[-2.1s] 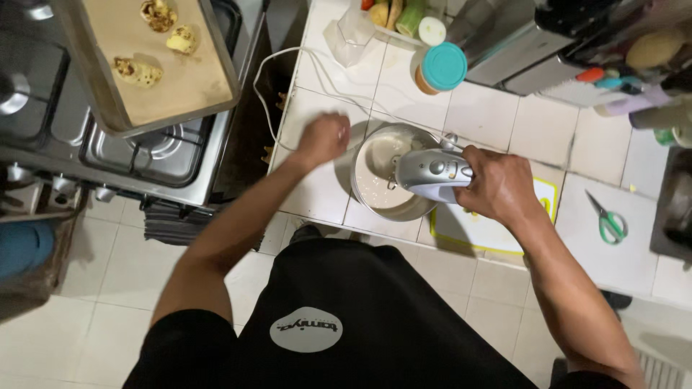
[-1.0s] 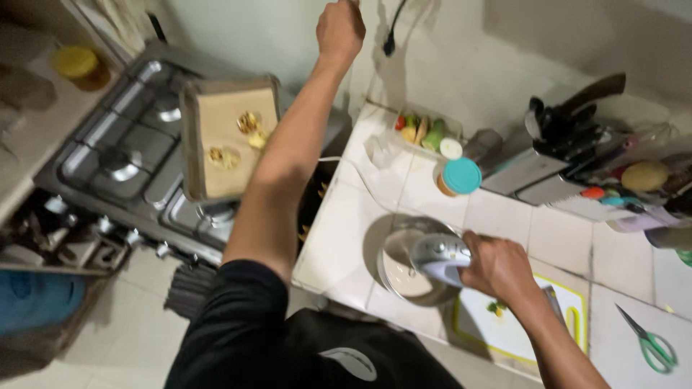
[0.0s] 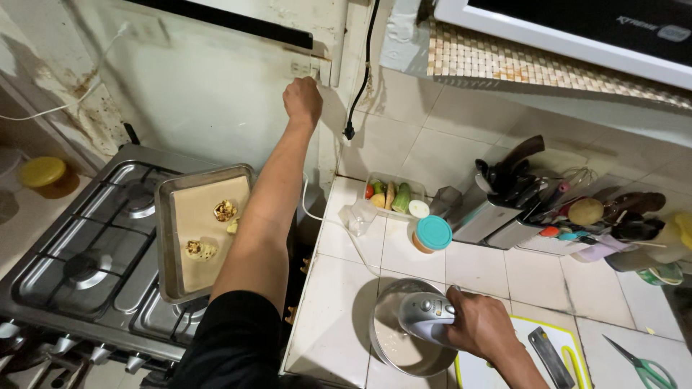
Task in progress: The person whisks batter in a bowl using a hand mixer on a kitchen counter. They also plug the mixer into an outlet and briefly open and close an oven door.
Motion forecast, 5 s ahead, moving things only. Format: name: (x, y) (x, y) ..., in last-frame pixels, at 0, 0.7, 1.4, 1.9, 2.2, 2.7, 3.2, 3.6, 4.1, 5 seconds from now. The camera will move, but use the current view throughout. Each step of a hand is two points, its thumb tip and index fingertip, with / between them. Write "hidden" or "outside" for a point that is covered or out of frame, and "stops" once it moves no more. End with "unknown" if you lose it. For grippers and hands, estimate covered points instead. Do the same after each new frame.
white and lavender hand mixer: (428, 317) (455, 345) outside outside outside outside outside outside outside outside
white power cord with plug: (319, 218) (346, 242) stops
left hand: (308, 89)/(311, 91) (319, 157)/(316, 163) outside/(484, 377) outside/(492, 376) outside/(495, 381) outside/(500, 384) outside/(511, 387) outside/(506, 386) outside/(483, 382) outside/(502, 379)
right hand: (449, 324)/(452, 305) (478, 361)/(487, 338) outside/(505, 380) outside outside outside outside outside outside outside

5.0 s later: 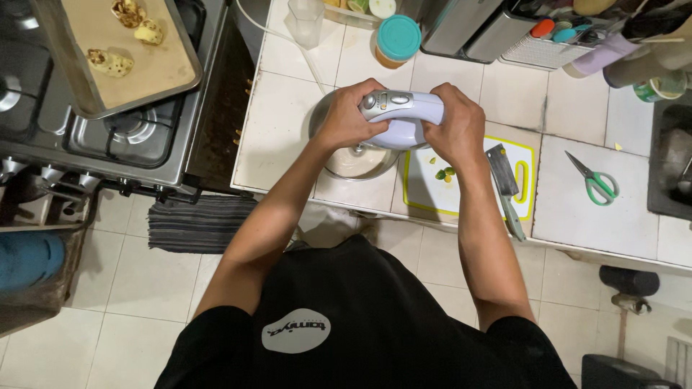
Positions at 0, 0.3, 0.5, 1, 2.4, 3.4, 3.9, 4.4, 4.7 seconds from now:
white and lavender hand mixer: (400, 117) (405, 116) (405, 117) (403, 118) (379, 128) (380, 127) (381, 126) stops
left hand: (386, 123)/(385, 98) (393, 122)/(392, 98) (391, 122)/(390, 99) (390, 122)/(388, 100) (365, 133)/(362, 110) (367, 133)/(363, 111) (367, 132)/(363, 109) (368, 132)/(367, 107) (371, 132)/(369, 108)
right hand: (426, 115)/(431, 99) (431, 115)/(438, 99) (431, 115)/(437, 100) (430, 117)/(435, 99) (404, 126)/(408, 110) (407, 124)/(409, 107) (407, 123)/(410, 105) (408, 124)/(414, 108) (410, 125)/(416, 109)

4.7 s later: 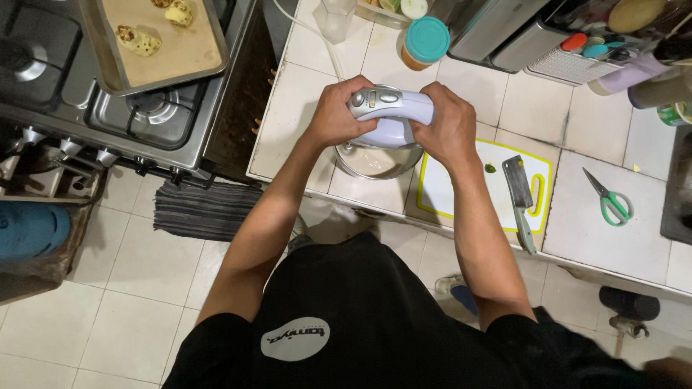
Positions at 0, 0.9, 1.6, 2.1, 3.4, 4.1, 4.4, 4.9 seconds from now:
white and lavender hand mixer: (389, 115) (390, 113) (406, 105) (415, 99) (423, 110) (429, 116) (419, 119) (421, 116)
left hand: (374, 120)/(375, 95) (376, 120)/(379, 92) (391, 110)/(394, 87) (400, 104)/(403, 78) (409, 115)/(413, 87) (414, 120)/(416, 95) (407, 124)/(409, 98) (407, 121)/(410, 95)
right hand: (414, 115)/(421, 99) (415, 115)/(425, 96) (429, 107)/(438, 90) (440, 102)/(450, 85) (452, 112)/(459, 94) (456, 118)/(464, 99) (448, 120)/(455, 101) (451, 118)/(457, 97)

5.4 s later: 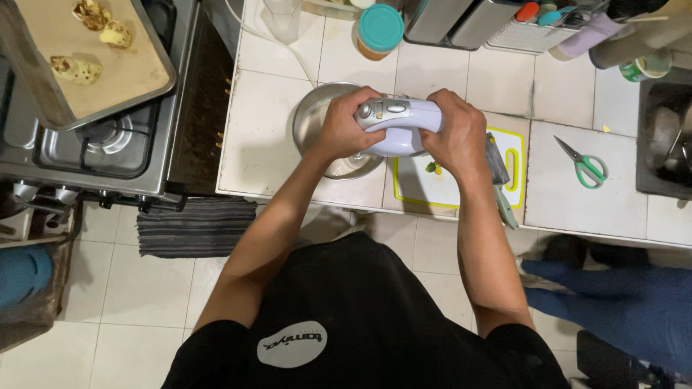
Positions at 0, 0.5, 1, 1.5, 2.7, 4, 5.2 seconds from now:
white and lavender hand mixer: (397, 124) (360, 121) (340, 116) (336, 112) (393, 109) (336, 123) (367, 94)
left hand: (382, 130)/(384, 104) (347, 129)/(345, 102) (328, 124)/(325, 98) (325, 120)/(321, 95) (379, 117)/(378, 92) (325, 131)/(322, 104) (357, 101)/(354, 75)
right hand: (425, 124)/(429, 104) (386, 119)/(388, 100) (366, 112)/(365, 93) (360, 108)/(359, 89) (419, 110)/(412, 82) (364, 121)/(350, 98) (399, 98)/(386, 70)

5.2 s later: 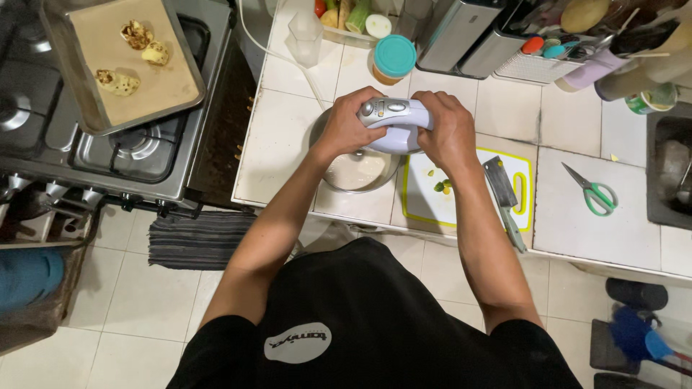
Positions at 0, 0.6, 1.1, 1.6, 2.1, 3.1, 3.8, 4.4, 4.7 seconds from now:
white and lavender hand mixer: (395, 122) (398, 130) (374, 138) (391, 132) (398, 128) (383, 132) (394, 134) (362, 132) (393, 133)
left hand: (385, 128)/(383, 104) (390, 135)/(387, 113) (366, 145)/(364, 120) (379, 137)/(378, 116) (389, 132)/(387, 109) (373, 139)/(371, 117) (382, 139)/(381, 117) (352, 140)/(348, 119) (382, 139)/(379, 117)
right hand: (426, 128)/(415, 101) (431, 134)/(419, 108) (407, 140)/(395, 119) (423, 137)/(413, 114) (429, 132)/(421, 110) (413, 135)/(403, 114) (423, 137)/(415, 115) (390, 134)/(380, 112) (423, 137)/(413, 113)

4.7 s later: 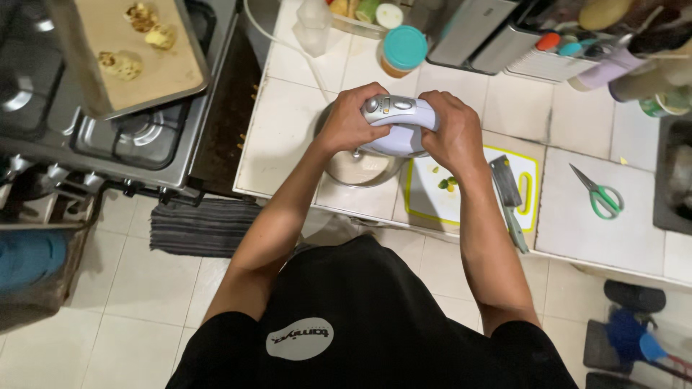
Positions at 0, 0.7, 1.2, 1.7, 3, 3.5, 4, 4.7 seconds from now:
white and lavender hand mixer: (398, 122) (402, 121) (369, 121) (408, 121) (427, 125) (424, 125) (442, 119) (471, 132)
left hand: (386, 128)/(385, 105) (392, 126)/(391, 102) (358, 127)/(355, 105) (397, 128)/(397, 104) (415, 131)/(413, 107) (414, 130)/(411, 107) (431, 123)/(433, 99) (461, 136)/(457, 113)
right hand: (428, 127)/(419, 102) (433, 124)/(424, 102) (399, 124)/(388, 101) (437, 126)/(430, 103) (458, 129)/(449, 106) (454, 130)/(450, 107) (472, 125)/(467, 102) (506, 134)/(497, 112)

